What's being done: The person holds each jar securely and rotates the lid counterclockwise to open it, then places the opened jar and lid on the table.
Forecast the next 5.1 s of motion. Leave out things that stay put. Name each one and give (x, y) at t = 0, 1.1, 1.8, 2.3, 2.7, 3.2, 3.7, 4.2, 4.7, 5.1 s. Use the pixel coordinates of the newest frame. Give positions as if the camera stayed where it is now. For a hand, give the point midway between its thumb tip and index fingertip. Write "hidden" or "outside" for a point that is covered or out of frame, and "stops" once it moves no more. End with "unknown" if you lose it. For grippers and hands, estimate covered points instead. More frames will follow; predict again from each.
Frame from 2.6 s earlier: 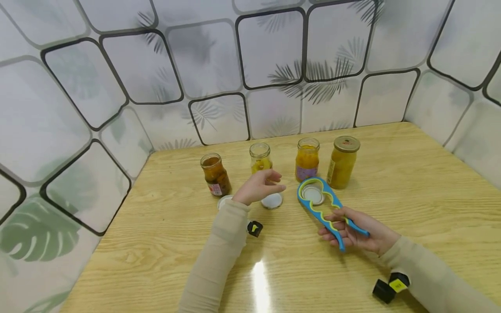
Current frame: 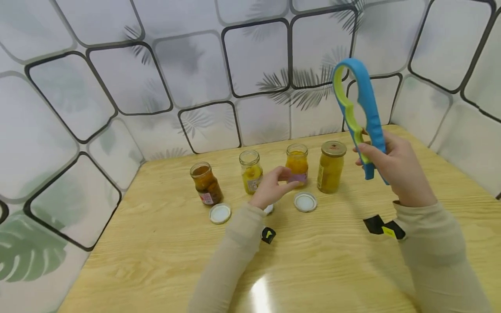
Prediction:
blue and green jar opener: (362, 117) (365, 115) (367, 113) (365, 114) (358, 118) (349, 119) (323, 124) (300, 152) (290, 160) (289, 164)
tall glass jar of yellow fruit: (330, 169) (334, 169) (336, 172) (329, 172) (300, 173) (275, 174) (273, 176) (277, 177) (282, 181) (288, 187)
gold metal jar lid: (333, 149) (335, 149) (337, 153) (331, 153) (300, 149) (272, 148) (273, 151) (277, 155) (283, 156) (290, 161)
left hand: (296, 177) (334, 164) (338, 167) (332, 168) (304, 165) (280, 166) (279, 167) (285, 169) (289, 173) (296, 176)
right hand: (357, 143) (362, 144) (365, 143) (362, 143) (357, 145) (349, 145) (332, 146) (326, 157) (319, 165) (318, 167)

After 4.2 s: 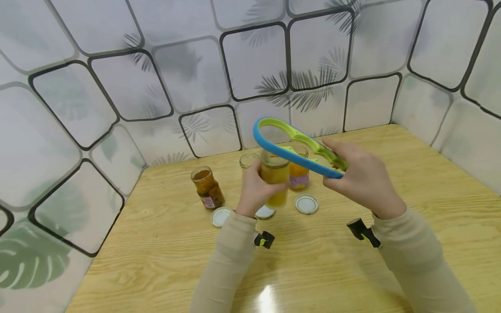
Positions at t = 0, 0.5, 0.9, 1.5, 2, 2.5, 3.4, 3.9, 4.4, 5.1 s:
blue and green jar opener: (298, 154) (289, 162) (287, 166) (291, 169) (290, 169) (292, 170) (294, 171) (293, 172) (291, 172) (288, 173)
tall glass jar of yellow fruit: (276, 179) (280, 183) (287, 189) (290, 190) (290, 190) (291, 192) (294, 194) (292, 193) (289, 194) (286, 195)
gold metal jar lid: (275, 157) (281, 158) (289, 163) (294, 166) (293, 166) (296, 168) (300, 170) (299, 170) (295, 169) (291, 170)
left hand: (284, 171) (288, 175) (295, 178) (298, 181) (298, 181) (299, 182) (301, 183) (299, 184) (297, 184) (293, 185)
right hand: (325, 159) (318, 166) (316, 169) (319, 172) (318, 172) (318, 173) (321, 172) (326, 173) (315, 177) (309, 179)

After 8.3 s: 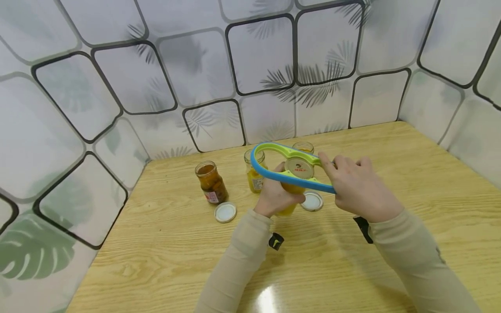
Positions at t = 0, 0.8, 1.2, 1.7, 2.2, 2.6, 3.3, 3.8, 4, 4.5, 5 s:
blue and green jar opener: (293, 172) (294, 173) (292, 172) (292, 169) (290, 169) (286, 172) (290, 178) (293, 175) (293, 168) (303, 156) (305, 154)
gold metal jar lid: (299, 168) (301, 170) (299, 169) (299, 165) (297, 166) (291, 168) (295, 173) (298, 170) (296, 165) (298, 158) (299, 156)
left hand: (302, 181) (302, 184) (300, 183) (300, 181) (299, 180) (297, 182) (301, 191) stops
right hand: (329, 173) (328, 176) (327, 173) (323, 176) (324, 177) (321, 172) (324, 171) (323, 175) (319, 176) (316, 183) (318, 191)

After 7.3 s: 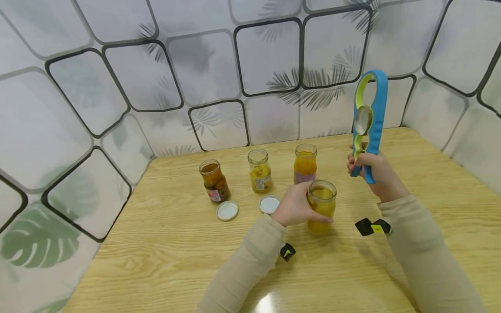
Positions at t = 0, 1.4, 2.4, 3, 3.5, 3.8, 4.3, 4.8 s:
blue and green jar opener: (371, 124) (434, 104) (453, 106) (464, 106) (459, 105) (440, 110) (409, 147) (401, 176)
tall glass jar of yellow fruit: (321, 209) (353, 196) (355, 169) (354, 166) stops
gold metal jar lid: (363, 120) (427, 101) (445, 103) (454, 102) (451, 103) (433, 107) (406, 142) (404, 173)
left hand: (330, 205) (360, 192) (358, 163) (356, 158) (353, 154) (341, 168) (298, 185) (308, 196)
right hand: (349, 153) (397, 140) (410, 142) (416, 141) (413, 141) (400, 144) (376, 165) (366, 181)

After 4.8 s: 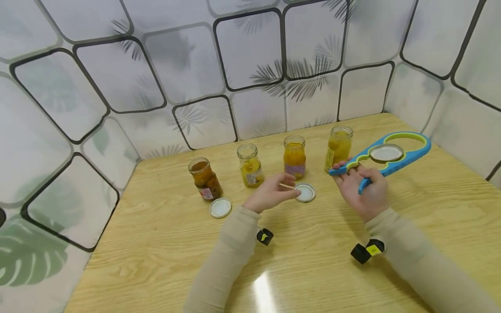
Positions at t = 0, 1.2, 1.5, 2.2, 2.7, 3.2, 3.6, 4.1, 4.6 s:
blue and green jar opener: (384, 157) (368, 180) (360, 180) (353, 179) (356, 176) (365, 171) (367, 167) (362, 163) (356, 159)
gold metal jar lid: (387, 154) (369, 176) (362, 177) (358, 189) (358, 189) hidden hidden hidden hidden
right hand: (352, 165) (332, 183) (331, 186) (328, 185) (329, 185) (336, 182) (339, 182) (332, 185) (331, 187)

